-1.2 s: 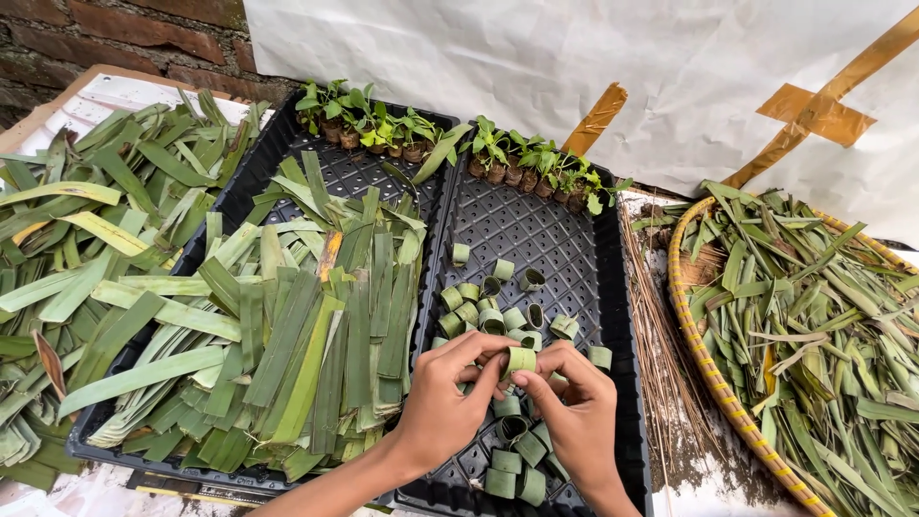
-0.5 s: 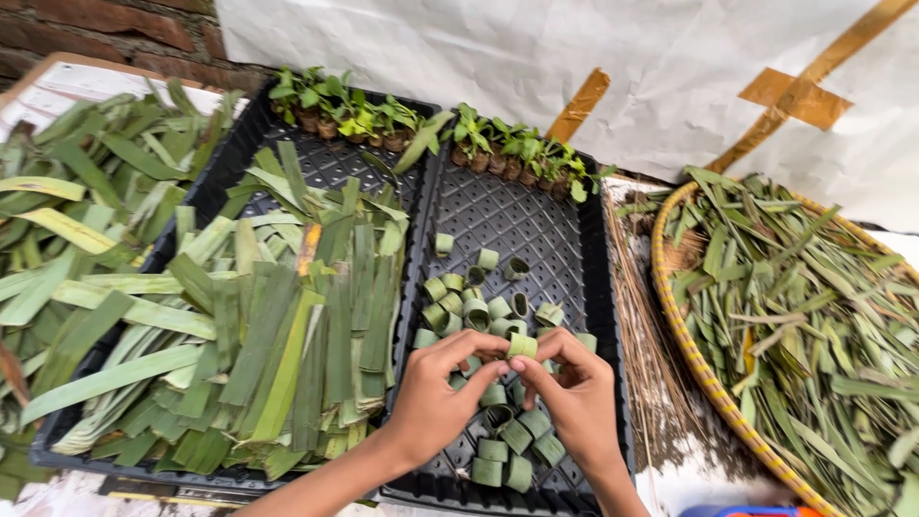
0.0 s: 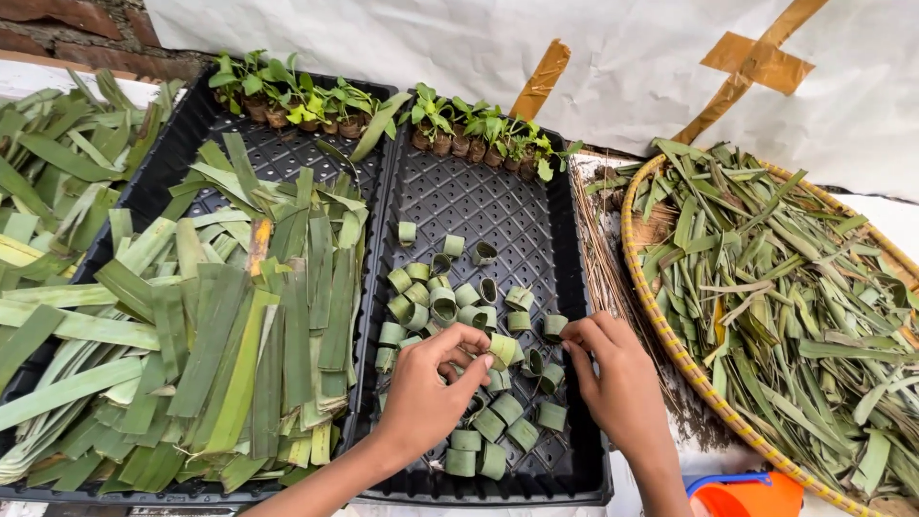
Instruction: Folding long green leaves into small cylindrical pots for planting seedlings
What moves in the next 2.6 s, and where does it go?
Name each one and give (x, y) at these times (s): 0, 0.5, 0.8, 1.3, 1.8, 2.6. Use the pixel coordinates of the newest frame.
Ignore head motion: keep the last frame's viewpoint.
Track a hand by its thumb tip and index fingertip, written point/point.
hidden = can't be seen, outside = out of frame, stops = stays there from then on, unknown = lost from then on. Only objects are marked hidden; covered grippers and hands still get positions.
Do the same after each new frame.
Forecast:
small rolled light green leaf pot: (501, 350) (502, 354) (498, 360) (482, 361) (473, 357) (469, 314)
left hand: (488, 358)/(492, 359) (492, 360)/(495, 362) (487, 366)/(491, 363) (473, 365)/(476, 365) (462, 362)/(466, 364) (462, 329)/(463, 326)
right hand: (567, 347)/(565, 342) (536, 389)/(537, 382) (548, 401)/(534, 385) (540, 401)/(535, 396) (533, 382)/(536, 377) (486, 341)/(481, 345)

